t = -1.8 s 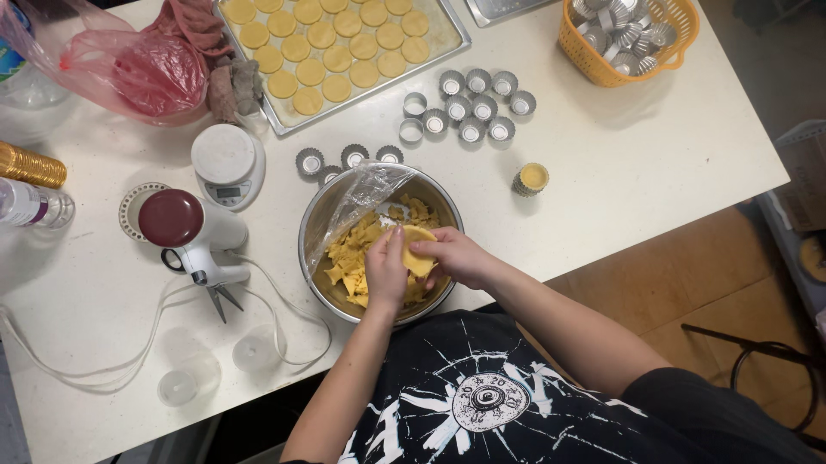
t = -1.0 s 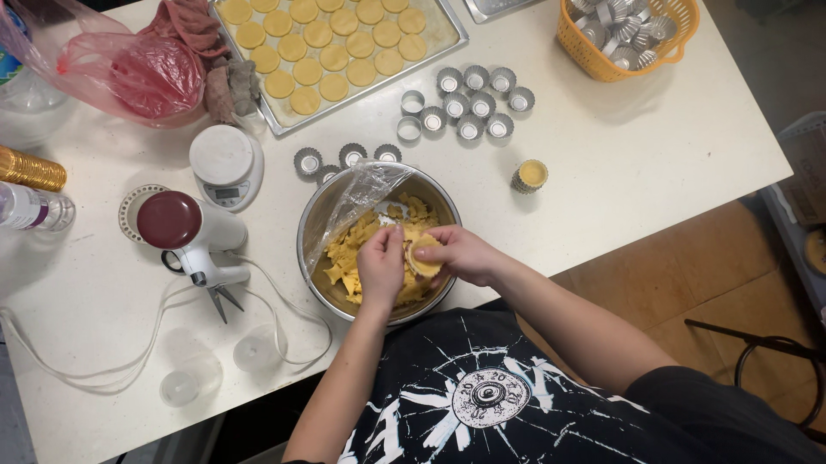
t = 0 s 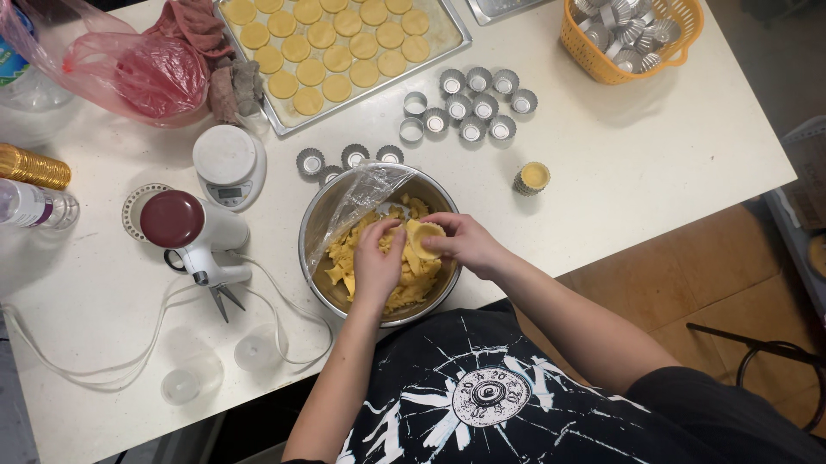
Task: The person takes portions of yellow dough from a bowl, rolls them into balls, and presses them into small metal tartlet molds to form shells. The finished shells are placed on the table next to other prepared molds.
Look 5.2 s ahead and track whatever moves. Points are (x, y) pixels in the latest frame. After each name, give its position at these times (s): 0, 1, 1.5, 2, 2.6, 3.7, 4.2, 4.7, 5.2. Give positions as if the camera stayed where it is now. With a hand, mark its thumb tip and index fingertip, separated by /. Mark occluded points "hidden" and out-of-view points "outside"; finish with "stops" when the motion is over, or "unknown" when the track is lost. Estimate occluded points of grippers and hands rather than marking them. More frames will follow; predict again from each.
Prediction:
fluted metal tartlet mold lined with dough: (427, 240) (422, 233) (414, 235) (413, 232) stops
left hand: (403, 227)/(397, 224) (421, 228)/(425, 213) (410, 233)/(413, 220) (403, 229)/(407, 218) (404, 227)/(405, 220) (400, 232)/(402, 219) (404, 233)/(404, 218) (404, 233)/(403, 222) (401, 228)/(397, 212)
right hand: (425, 242)/(418, 229) (423, 231)/(420, 223) (420, 234)/(414, 232) (415, 226)/(407, 221) (408, 227)/(399, 219) (414, 226)/(404, 216) (422, 224)/(411, 214) (416, 230)/(403, 215) (417, 224)/(409, 210)

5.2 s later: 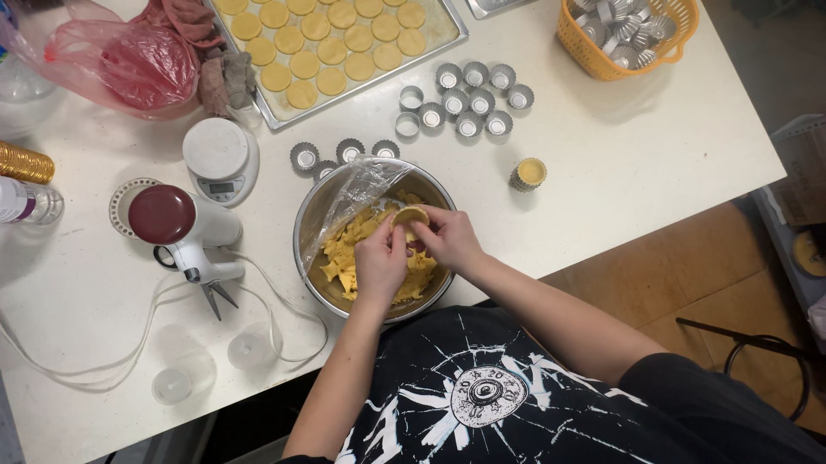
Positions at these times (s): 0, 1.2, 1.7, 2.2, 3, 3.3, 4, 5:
fluted metal tartlet mold lined with dough: (410, 223) (420, 238) (428, 232) stops
left hand: (401, 225)/(396, 209) (404, 220)/(403, 238) (399, 222)/(399, 229) (400, 226)/(402, 224) (402, 224)/(402, 226) (409, 222)/(408, 242) (409, 222)/(408, 237) (407, 225)/(419, 236)
right hand: (416, 221)/(408, 207) (415, 232)/(409, 228) (422, 231)/(418, 220) (420, 234)/(416, 225) (422, 234)/(417, 222) (416, 240)/(413, 230) (424, 234)/(414, 228) (423, 231)/(417, 225)

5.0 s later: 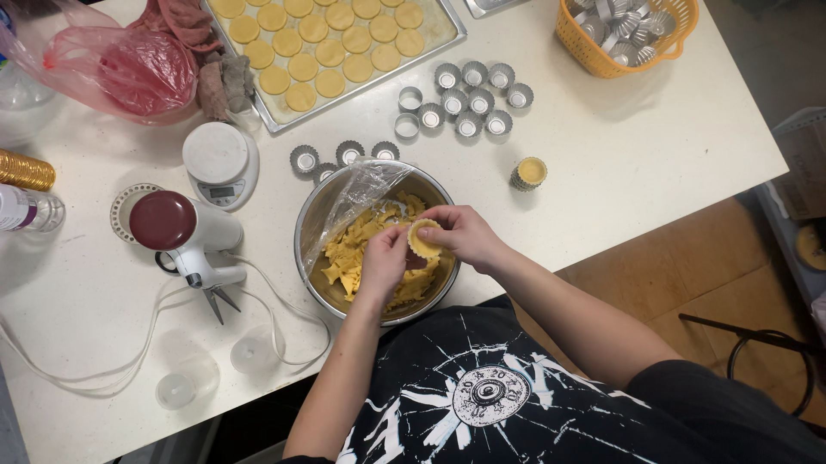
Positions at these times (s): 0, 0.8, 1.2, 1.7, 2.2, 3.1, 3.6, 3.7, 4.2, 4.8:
fluted metal tartlet mold lined with dough: (426, 238) (423, 248) (423, 251) (424, 249) (428, 248) (421, 257) (418, 254) (418, 255) (412, 258) (407, 252)
left hand: (405, 226)/(418, 237) (406, 223)/(432, 239) (406, 224)/(435, 234) (404, 225)/(403, 236) (408, 231)/(413, 236) (403, 226)/(404, 206) (400, 222)/(399, 201) (404, 219)/(401, 195) (396, 225)/(401, 205) (396, 219)/(394, 198)
right hand: (422, 232)/(416, 226) (415, 243)/(412, 236) (414, 243)/(412, 235) (421, 241)/(418, 235) (422, 240)/(417, 237) (412, 248)/(408, 240) (410, 242)/(407, 235) (414, 241)/(408, 234) (404, 245)/(400, 239) (399, 235)/(396, 231)

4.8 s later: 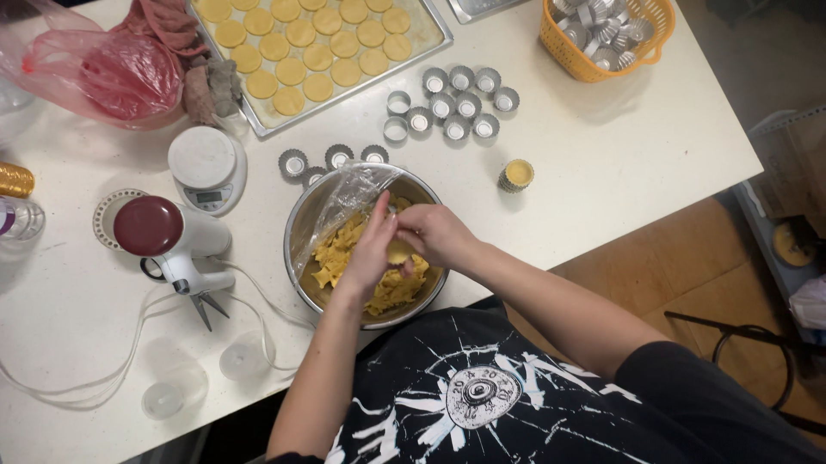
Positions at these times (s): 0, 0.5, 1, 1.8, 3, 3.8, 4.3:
fluted metal tartlet mold lined with dough: (399, 249) (399, 242) (396, 234) (400, 230) (412, 232) stops
left hand: (388, 217)/(386, 197) (386, 212)/(383, 186) (372, 208)/(370, 182) (385, 207)/(377, 184) (379, 202)/(406, 190) (376, 200)/(419, 196) (384, 206)/(419, 203)
right hand: (391, 231)/(387, 227) (390, 232)/(384, 225) (393, 223)/(387, 216) (396, 221)/(392, 217) (403, 234)/(401, 216) (428, 222)/(414, 212) (400, 235)/(404, 200)

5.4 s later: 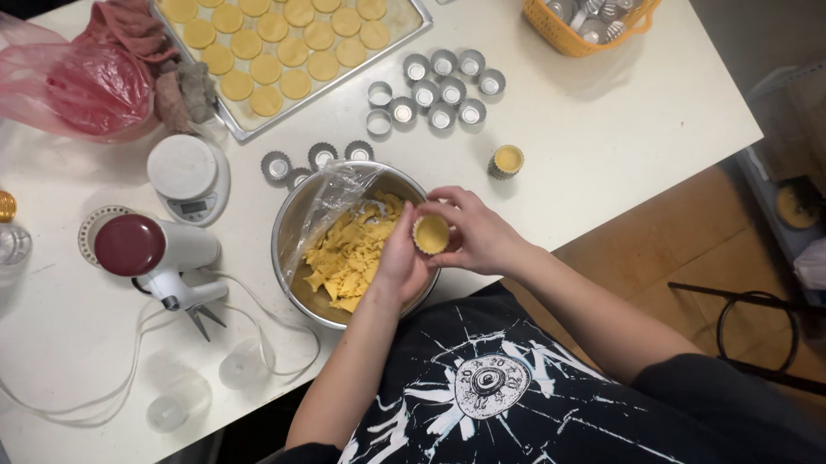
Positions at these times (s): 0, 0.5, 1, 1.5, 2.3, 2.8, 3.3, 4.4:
fluted metal tartlet mold lined with dough: (431, 233) (517, 147) (519, 152) (520, 151) (515, 157) stops
left hand: (406, 206)/(441, 204) (393, 199)/(405, 193) (393, 197)/(410, 191) (392, 196)/(410, 192) (363, 220)/(382, 212) (312, 265)/(331, 252) (316, 249)/(338, 239) (354, 210)/(384, 224)
right hand: (433, 270)/(421, 214) (514, 168)/(514, 133) (521, 172)/(512, 139) (523, 172)/(513, 135) (457, 181)/(455, 167) (401, 282)/(375, 237) (394, 245)/(388, 236) (380, 257)/(377, 203)

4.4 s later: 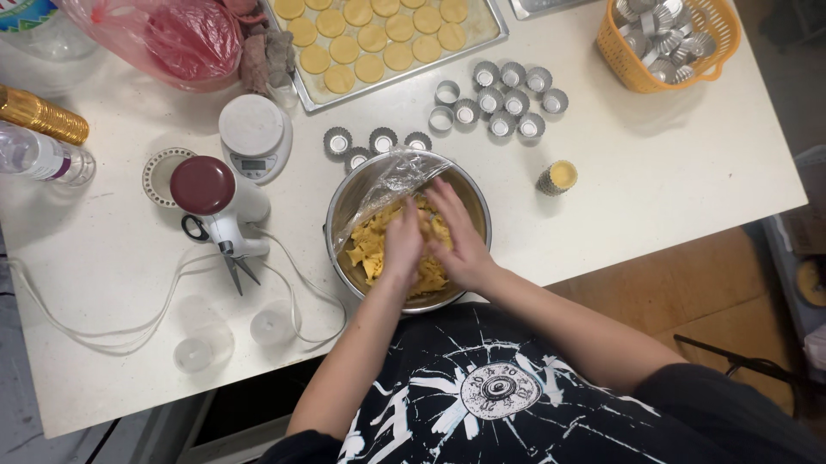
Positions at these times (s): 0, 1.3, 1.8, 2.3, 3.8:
portion of yellow dough: (427, 228) hidden (456, 226) hidden (458, 223)
left hand: (402, 194)/(424, 214) (402, 201)/(430, 175) (446, 195)/(421, 165) (389, 188)/(418, 145) (443, 176)/(449, 160)
right hand: (426, 241)/(430, 189) (449, 227)/(409, 178) (470, 185)/(440, 141) (448, 242)/(412, 172) (466, 223)/(459, 211)

